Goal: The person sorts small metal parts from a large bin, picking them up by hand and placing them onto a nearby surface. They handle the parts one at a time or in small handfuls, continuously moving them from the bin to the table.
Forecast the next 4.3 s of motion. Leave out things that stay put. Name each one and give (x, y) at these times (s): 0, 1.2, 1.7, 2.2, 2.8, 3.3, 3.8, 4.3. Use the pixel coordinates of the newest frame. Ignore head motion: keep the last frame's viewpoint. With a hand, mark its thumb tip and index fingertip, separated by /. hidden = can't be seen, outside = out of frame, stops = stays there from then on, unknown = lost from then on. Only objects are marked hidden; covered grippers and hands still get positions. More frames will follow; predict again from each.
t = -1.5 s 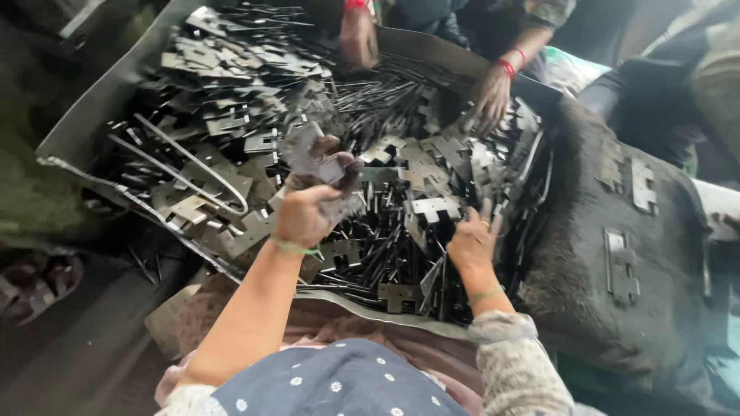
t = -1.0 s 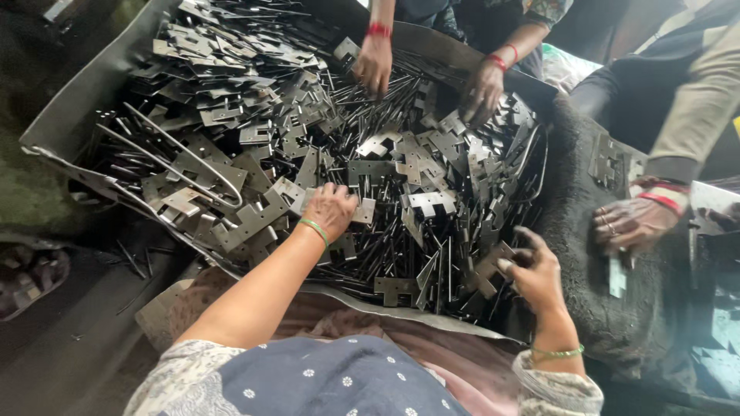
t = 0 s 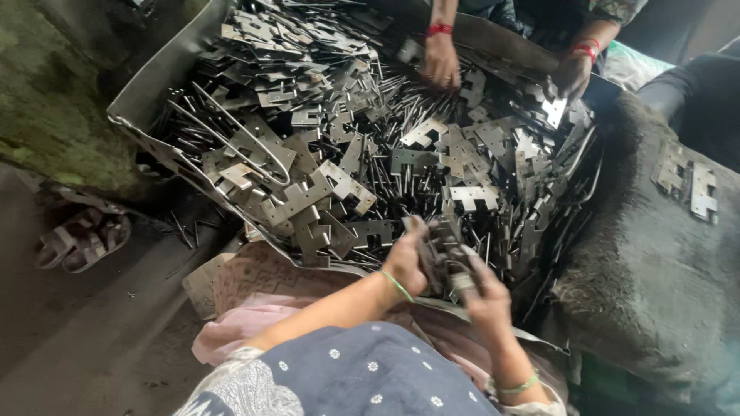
notched steel hinge leaf: (431, 257) (633, 271) (633, 271) hidden hidden hidden hidden hidden
notched steel hinge leaf: (454, 260) (647, 275) (647, 275) hidden hidden hidden hidden hidden
notched steel hinge leaf: hidden (369, 152) (419, 196) (439, 250) (677, 244) (630, 256) stops
notched steel hinge leaf: hidden (452, 221) (547, 257) (458, 264) (690, 246) (643, 260) stops
notched steel hinge leaf: hidden hidden hidden hidden hidden (416, 236) (371, 167) (379, 176)
notched steel hinge leaf: (474, 196) (474, 196) (474, 196) (474, 196) (474, 196) (467, 194) (484, 228) (524, 253)
left hand: (420, 220)/(439, 232) (373, 160)/(376, 142) (408, 196)/(416, 192) (447, 228)/(459, 235) (377, 236)/(378, 226) (406, 243)/(402, 229) (370, 170)/(366, 160) (380, 189)/(379, 170)
right hand: (457, 281)/(464, 254) (460, 227)/(457, 213) (552, 280)/(564, 261) (461, 277)/(466, 244) (655, 261)/(681, 244) (461, 217)/(464, 191) (491, 245)/(493, 213) (544, 267)/(549, 253)

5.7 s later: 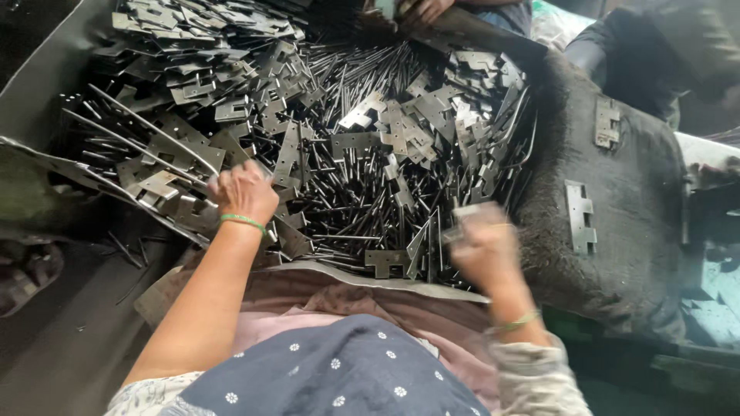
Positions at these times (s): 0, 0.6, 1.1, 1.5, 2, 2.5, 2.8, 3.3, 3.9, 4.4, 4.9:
notched steel hinge leaf: (257, 171) (322, 204) (336, 201) (349, 249) (479, 240) (560, 191) (560, 211) stops
notched steel hinge leaf: (467, 220) (453, 229) (478, 258) (431, 235) (489, 243) (568, 191) (572, 212) stops
notched steel hinge leaf: hidden hidden hidden hidden hidden hidden (259, 200) (323, 208) (321, 240) (585, 189) (586, 230)
notched steel hinge leaf: hidden hidden hidden hidden hidden hidden (391, 204) (396, 227) (396, 225) (597, 192) (599, 233)
left hand: (269, 177)/(255, 173) (358, 212)/(365, 188) (361, 214)/(366, 209) (372, 238)/(388, 211) (343, 258)/(335, 230) (277, 248)/(265, 229) (287, 177)/(293, 178) (346, 212)/(344, 203) (375, 204)/(383, 198) (284, 245)/(270, 193) (309, 238)/(317, 203)
right hand: (462, 238)/(468, 223) (493, 245)/(500, 232) (481, 284)/(483, 248) (434, 257)/(437, 230) (522, 258)/(512, 247) (546, 210)/(549, 198) (406, 214)/(402, 191) (442, 221)/(442, 208) (431, 229)/(437, 198) (586, 214)/(601, 187) (453, 223)/(463, 213)

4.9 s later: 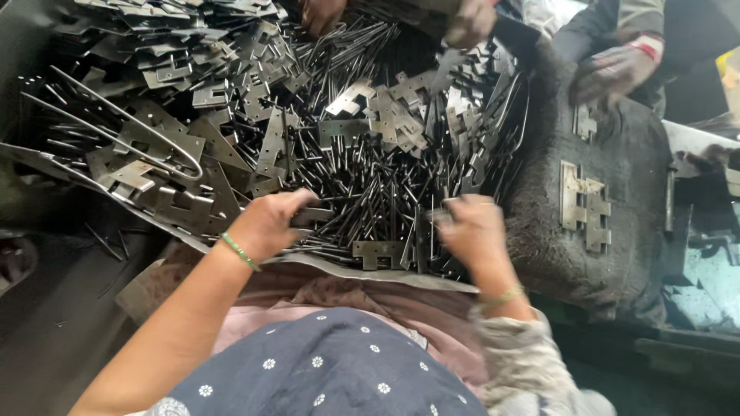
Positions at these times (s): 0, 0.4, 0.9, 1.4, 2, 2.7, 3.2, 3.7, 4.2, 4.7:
notched steel hinge leaf: (312, 215) (282, 143) (348, 192) (371, 231) (599, 189) (602, 222) hidden hidden hidden hidden
notched steel hinge leaf: hidden (416, 227) (492, 211) (402, 227) (611, 195) (612, 223) hidden hidden hidden hidden
notched steel hinge leaf: hidden hidden hidden hidden hidden (274, 136) (367, 192) (320, 193) (406, 225) (593, 214)
notched steel hinge leaf: hidden hidden hidden hidden hidden (399, 217) (424, 243) (468, 241) (421, 226) (601, 218)
left hand: (304, 232)/(312, 196) (315, 167)/(317, 147) (346, 189)/(351, 181) (375, 215)/(393, 221) (254, 212)/(270, 203) (294, 141)/(287, 137) (364, 201)/(357, 192) (338, 176)/(342, 174) (409, 224)/(405, 208) (331, 200)/(343, 196)
right hand: (449, 217)/(459, 207) (417, 220)/(421, 211) (523, 207)/(520, 198) (411, 250)/(413, 199) (585, 216)/(622, 192) (416, 246)/(400, 212) (441, 251)/(431, 229) (475, 228)/(475, 211) (430, 250)/(428, 211) (586, 228)/(603, 196)

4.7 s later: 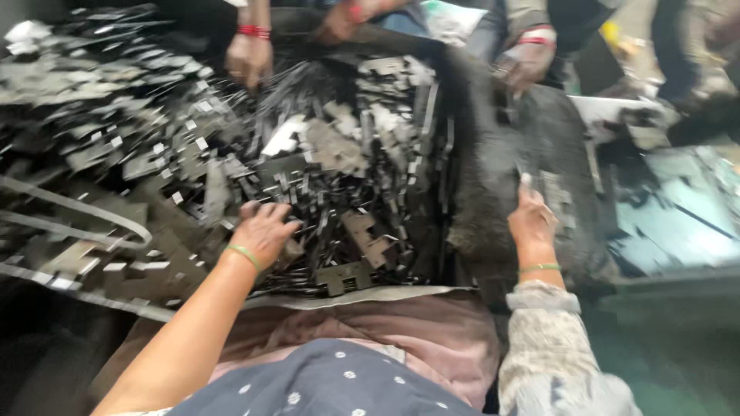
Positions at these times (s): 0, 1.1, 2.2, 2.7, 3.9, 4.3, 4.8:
notched steel hinge leaf: hidden (283, 239) (441, 207) (502, 187) (502, 187) hidden hidden
notched steel hinge leaf: hidden (396, 257) (455, 206) (511, 188) (511, 188) hidden hidden
notched steel hinge leaf: hidden hidden hidden (258, 260) (318, 246) (277, 238) (350, 248)
notched steel hinge leaf: hidden hidden hidden (392, 224) (454, 236) (426, 245) (363, 245)
left hand: (279, 235)/(291, 228) (295, 238)/(296, 234) (285, 252)/(255, 232) (257, 256)/(209, 239) (332, 252)/(344, 238) (301, 243)/(306, 241) (349, 249)/(353, 241)
right hand: (520, 204)/(526, 172) (412, 276)/(411, 242) (464, 222)/(460, 206) (408, 244)/(391, 228) (463, 253)/(467, 233) (429, 258)/(430, 229) (378, 273)/(371, 242)

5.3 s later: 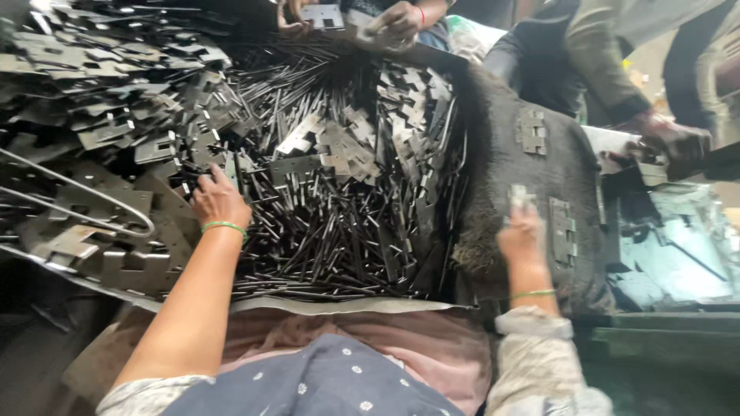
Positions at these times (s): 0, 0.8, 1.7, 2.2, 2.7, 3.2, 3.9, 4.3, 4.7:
notched steel hinge leaf: (518, 202) (527, 215) hidden hidden hidden hidden hidden hidden hidden
notched steel hinge leaf: (525, 205) (539, 219) hidden hidden hidden hidden hidden hidden hidden
notched steel hinge leaf: hidden (211, 253) (253, 268) (293, 255) (298, 237) (376, 245) (535, 217) hidden hidden
notched steel hinge leaf: hidden hidden (418, 196) (436, 246) (404, 240) (382, 246) (546, 221) hidden hidden
notched steel hinge leaf: hidden hidden hidden hidden hidden hidden hidden (199, 231) (172, 216)
notched steel hinge leaf: hidden hidden hidden hidden hidden hidden hidden (331, 281) (349, 279)
left hand: (239, 199)/(215, 169) (233, 259)/(226, 232) (264, 265)/(265, 263) (286, 258)/(301, 249) (309, 222)/(309, 211) (349, 267)/(335, 239) (216, 259)/(223, 226) (192, 210)/(182, 204) (243, 223)/(250, 197)
right hand: (507, 218)/(513, 195) (406, 235)/(439, 199) (421, 214)/(434, 195) (444, 226)/(435, 226) (407, 255)/(405, 229) (395, 252)/(387, 227) (478, 220)/(482, 201) (361, 269)/(341, 255) (383, 278)/(371, 264)

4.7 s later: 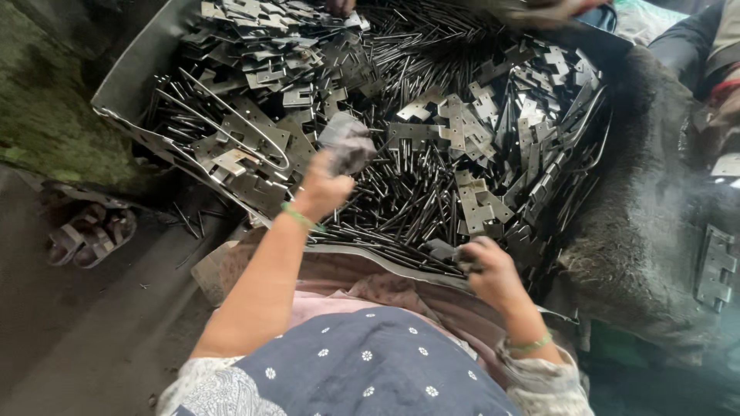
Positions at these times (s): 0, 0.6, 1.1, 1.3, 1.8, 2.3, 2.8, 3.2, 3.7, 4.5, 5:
notched steel hinge leaf: (345, 143) (388, 219) (411, 240) (424, 239) (686, 225) (652, 237) (652, 237) (652, 237) (652, 237) hidden hidden
notched steel hinge leaf: (451, 254) (528, 254) (454, 244) (438, 241) (690, 228) (665, 240) (665, 240) (665, 240) (665, 240) hidden hidden
notched steel hinge leaf: hidden hidden hidden hidden (298, 194) (331, 167) (382, 190) (408, 223) (485, 211) (647, 218) (647, 218)
notched steel hinge leaf: hidden hidden hidden hidden hidden (473, 195) (517, 240) (497, 222) (475, 222) (659, 221) (659, 221)
notched steel hinge leaf: hidden hidden hidden hidden hidden hidden hidden hidden hidden (313, 186) (353, 187)
left hand: (354, 181)/(367, 158) (366, 226)/(375, 217) (423, 213)/(438, 214) (453, 238)/(442, 219) (308, 211)/(299, 201) (331, 164)/(334, 156) (387, 197)/(397, 190) (408, 194)/(421, 194) (351, 222)/(334, 212) (323, 186)/(329, 188) (343, 193)/(339, 189)
right hand: (469, 268)/(460, 251) (534, 268)/(536, 254) (467, 257)/(475, 230) (452, 263)/(458, 231) (661, 255)/(688, 227) (477, 231)/(479, 201) (535, 263)/(533, 238) (494, 252)/(502, 229) (504, 245)/(500, 222) (578, 223)/(597, 197) (475, 235)/(472, 186)

